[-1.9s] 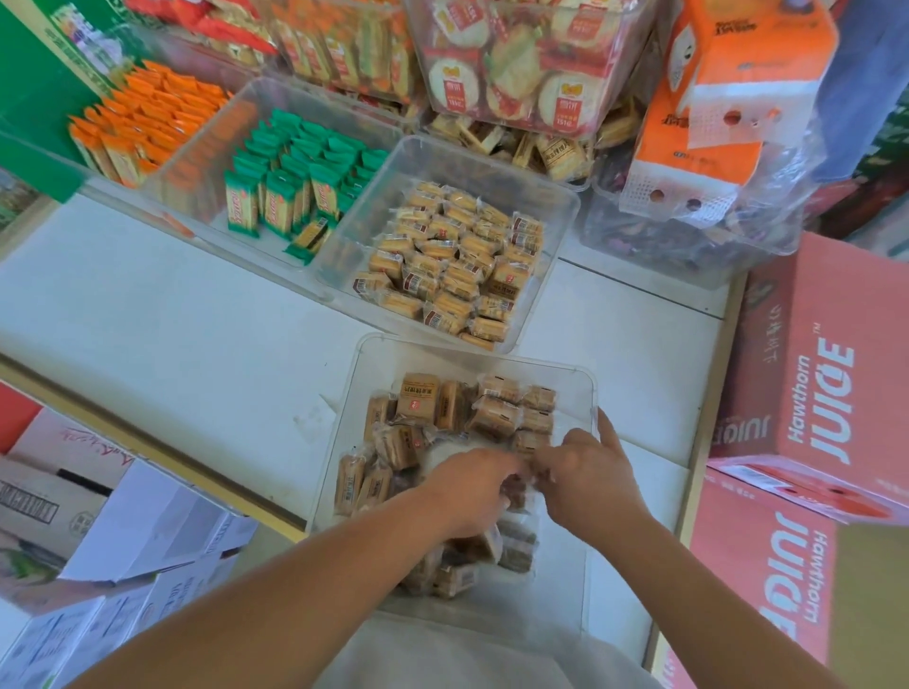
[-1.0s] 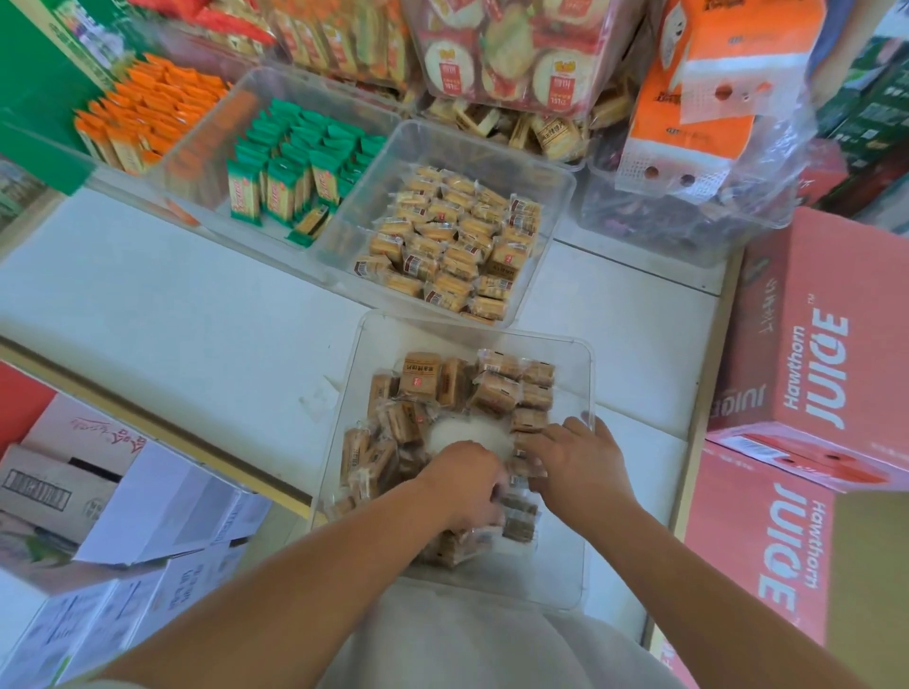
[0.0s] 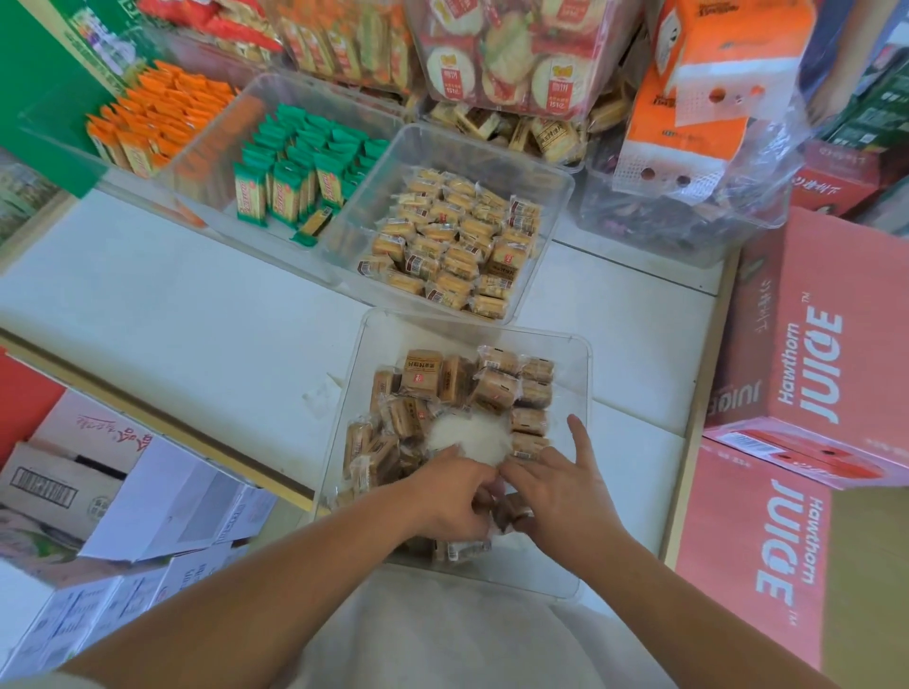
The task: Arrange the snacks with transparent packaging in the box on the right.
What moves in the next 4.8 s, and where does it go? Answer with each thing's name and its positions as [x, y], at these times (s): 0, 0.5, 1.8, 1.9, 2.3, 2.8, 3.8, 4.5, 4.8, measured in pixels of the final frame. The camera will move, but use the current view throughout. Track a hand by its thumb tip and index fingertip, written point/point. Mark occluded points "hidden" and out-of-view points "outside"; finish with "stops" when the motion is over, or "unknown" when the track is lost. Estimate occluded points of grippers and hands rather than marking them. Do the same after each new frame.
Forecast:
brown biscuit packet in clear wrap: [511, 511] [524, 473] hidden hidden hidden hidden hidden hidden hidden
brown biscuit packet in clear wrap: [463, 548] [474, 531] [451, 462] [463, 430] [489, 407] [485, 405] [483, 418] stops
brown biscuit packet in clear wrap: hidden hidden [468, 532] [468, 532] [468, 532] [468, 532] hidden [471, 519] [490, 442]
left hand: [495, 517]/[500, 495] [474, 554]/[487, 522] [440, 476]/[445, 446] [450, 446]/[450, 418] [477, 416]/[480, 388] [492, 488]/[486, 442] [521, 539]/[514, 532] [410, 459]/[408, 456] [406, 452]/[409, 448]
right hand: [528, 541]/[516, 490] [535, 520]/[538, 480] [514, 547]/[516, 494] [506, 535]/[508, 488] [492, 424]/[505, 389] [491, 420]/[499, 393] [540, 521]/[531, 498] [468, 527]/[466, 485] [480, 466]/[478, 427]

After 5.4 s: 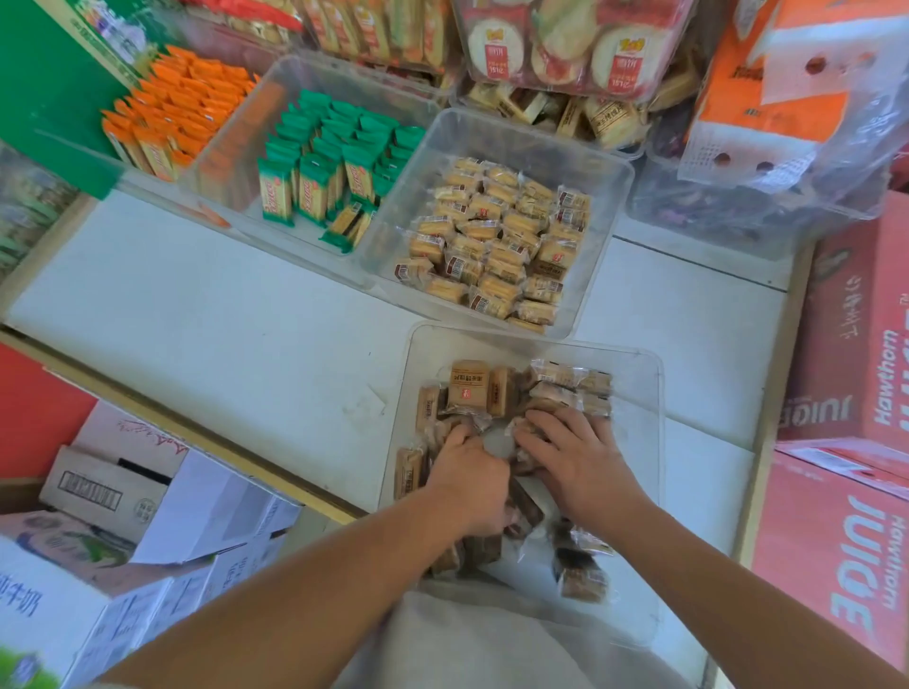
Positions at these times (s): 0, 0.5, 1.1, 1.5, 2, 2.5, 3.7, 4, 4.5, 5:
brown biscuit packet in clear wrap: hidden hidden [501, 519] [501, 519] [501, 519] [501, 519] [542, 542] [543, 540] [536, 535] [533, 527]
brown biscuit packet in clear wrap: hidden hidden [476, 540] [476, 540] [476, 540] [476, 540] [476, 540] [476, 540] [476, 542] [496, 564]
left hand: [521, 509]/[497, 471] [535, 531]/[528, 504] [483, 454]/[486, 431] [463, 458]/[468, 429] [502, 509]/[505, 447] [465, 535]/[487, 504] [476, 520]/[502, 484] [481, 526]/[506, 482] [474, 558]/[493, 521] [468, 571]/[509, 544]
right hand: [544, 475]/[525, 434] [550, 484]/[531, 442] [523, 508]/[538, 455] [527, 491]/[527, 441] [528, 520]/[514, 456] [542, 528]/[521, 485] [531, 576]/[546, 502] [537, 571]/[543, 495] [528, 566]/[531, 491] [522, 562]/[515, 489]

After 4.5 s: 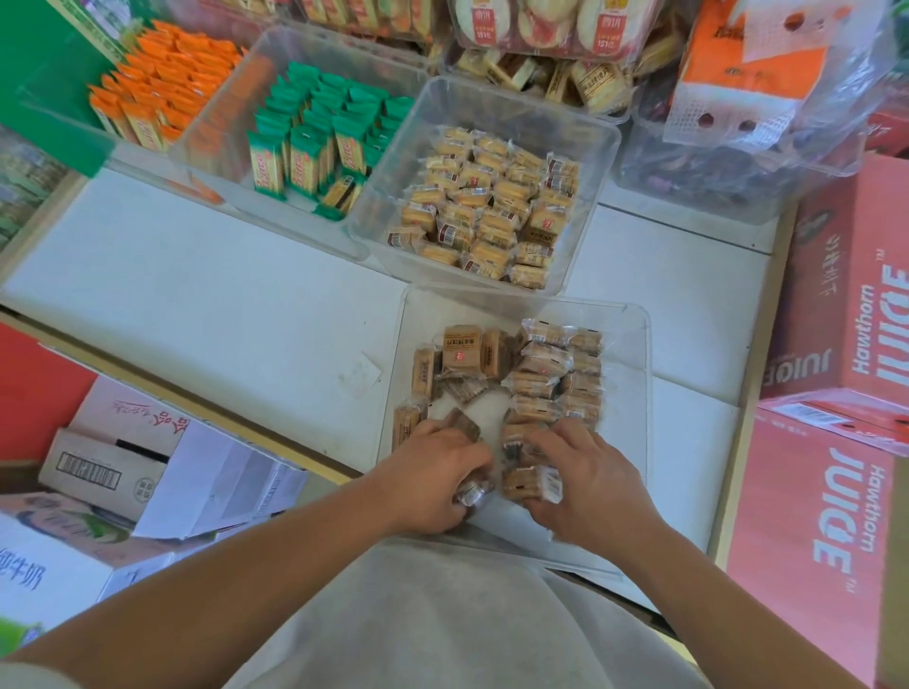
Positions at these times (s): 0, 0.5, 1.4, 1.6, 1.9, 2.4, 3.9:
brown biscuit packet in clear wrap: [494, 354] [494, 354] [494, 354] [494, 354] [494, 354] [494, 354] [485, 390]
brown biscuit packet in clear wrap: [531, 483] [528, 477] [532, 490] [533, 488] [534, 486] [532, 464] [532, 464]
brown biscuit packet in clear wrap: [473, 490] [493, 510] [490, 527] [522, 525] stops
left hand: [472, 505]/[490, 471] [466, 518]/[505, 491] [483, 520]/[497, 508] [514, 522]/[524, 505] [524, 518]/[510, 494] [493, 433]/[487, 436] [503, 409]/[502, 366]
right hand: [524, 511]/[526, 442] [518, 510]/[510, 442] [542, 487]/[530, 448] [534, 478]/[533, 443] [532, 479]/[537, 447] [526, 420]/[527, 407] [520, 368]/[499, 329]

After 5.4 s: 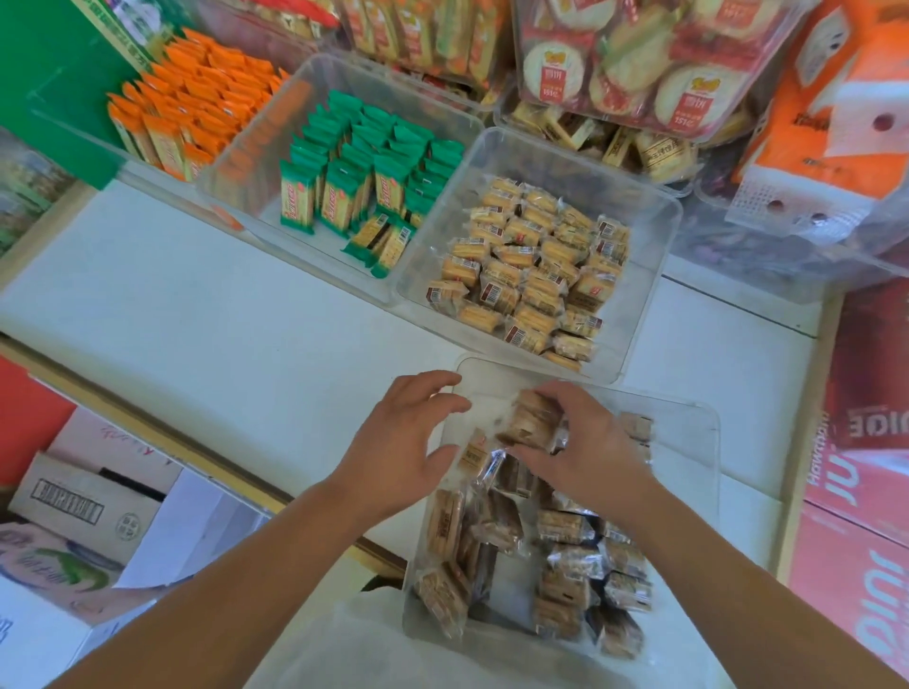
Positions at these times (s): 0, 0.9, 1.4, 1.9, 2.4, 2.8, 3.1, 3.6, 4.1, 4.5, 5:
brown biscuit packet in clear wrap: [528, 422] [564, 413] [581, 422] [564, 411] [519, 410] [531, 423] hidden hidden hidden hidden hidden
brown biscuit packet in clear wrap: [545, 420] [587, 418] [613, 426] [596, 415] hidden hidden hidden hidden hidden hidden hidden
brown biscuit packet in clear wrap: [476, 453] hidden hidden [529, 492] [487, 454] [489, 430] [493, 429] [479, 444] [482, 435] [494, 408] [487, 407]
left hand: [456, 446]/[466, 405] [527, 449]/[515, 429] [526, 484]/[517, 425] [517, 498]/[529, 468] [483, 472]/[497, 442] [493, 446]/[490, 424] [486, 452]/[492, 416] [460, 457]/[477, 428] [455, 454]/[471, 433] [461, 414]/[489, 404] [472, 410]/[487, 402]
right hand: [514, 449]/[531, 394] [555, 447]/[588, 390] [575, 455]/[600, 394] [563, 447]/[588, 383] [522, 446]/[535, 393] [521, 455]/[542, 405] [508, 443]/[499, 412] [495, 416]/[494, 393] [527, 404]/[535, 388] [568, 421]/[580, 406] [533, 448]/[547, 437]

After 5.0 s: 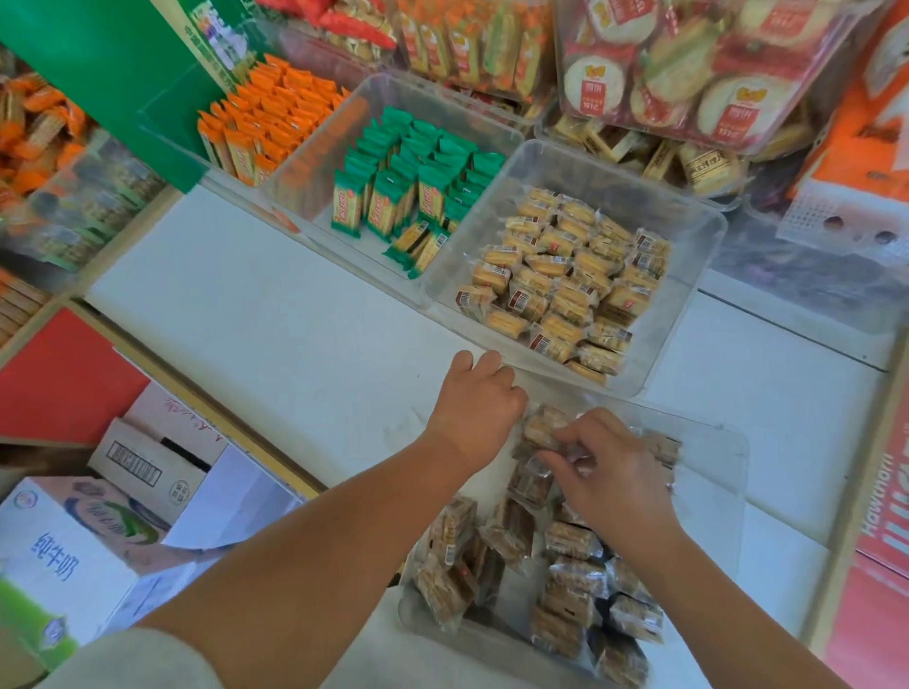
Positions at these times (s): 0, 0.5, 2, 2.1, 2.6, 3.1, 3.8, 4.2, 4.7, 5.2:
brown biscuit packet in clear wrap: [508, 528] [508, 528] [521, 539] [520, 537] [544, 466] [535, 467] [537, 469] [537, 469] hidden hidden
brown biscuit packet in clear wrap: [453, 528] [453, 528] [453, 528] [453, 528] [453, 528] [453, 528] [499, 569] [511, 569] [526, 487] hidden
brown biscuit packet in clear wrap: [442, 591] [442, 591] [442, 591] [442, 591] [442, 591] [442, 591] [452, 605] [459, 589] [455, 564] [485, 533]
left hand: [489, 413]/[505, 406] [465, 437]/[472, 426] [501, 547]/[519, 526] [504, 536]/[507, 524] [518, 455]/[527, 453] [466, 472]/[476, 455] [463, 589]/[464, 555] [421, 619]/[429, 597] [436, 576]/[451, 544] [460, 538]/[479, 515]
right hand: [544, 455]/[560, 446] [505, 430]/[515, 427] [566, 462]/[548, 429] [561, 457]/[545, 427] [565, 496]/[569, 458] [532, 493]/[540, 486] [536, 569]/[495, 544] [525, 576]/[494, 534] [541, 510]/[546, 484] [504, 451]/[529, 428]

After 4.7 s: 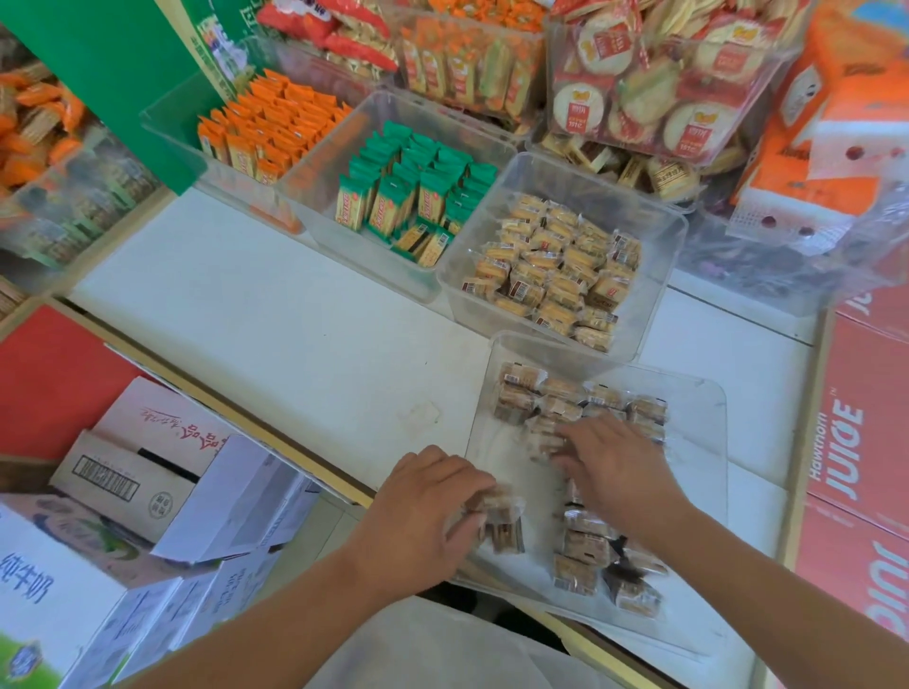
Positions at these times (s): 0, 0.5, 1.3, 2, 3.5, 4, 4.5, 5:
brown biscuit packet in clear wrap: [496, 507] [519, 480] [552, 446] hidden hidden hidden hidden hidden
brown biscuit packet in clear wrap: [506, 536] [506, 536] [506, 536] [480, 512] [510, 432] [516, 433] [518, 440] hidden
left hand: [482, 516]/[493, 487] [498, 484]/[513, 463] [527, 441]/[542, 427] [479, 485]/[483, 472] [497, 497]/[511, 470] [495, 453]/[520, 450] [490, 440]/[537, 402] [498, 465]/[505, 428]
right hand: [560, 463]/[564, 438] [519, 418]/[540, 396] [541, 460]/[564, 437] [495, 514]/[489, 478] [550, 511]/[545, 481] [543, 515]/[553, 477] [582, 490]/[585, 480] [601, 540]/[601, 524]

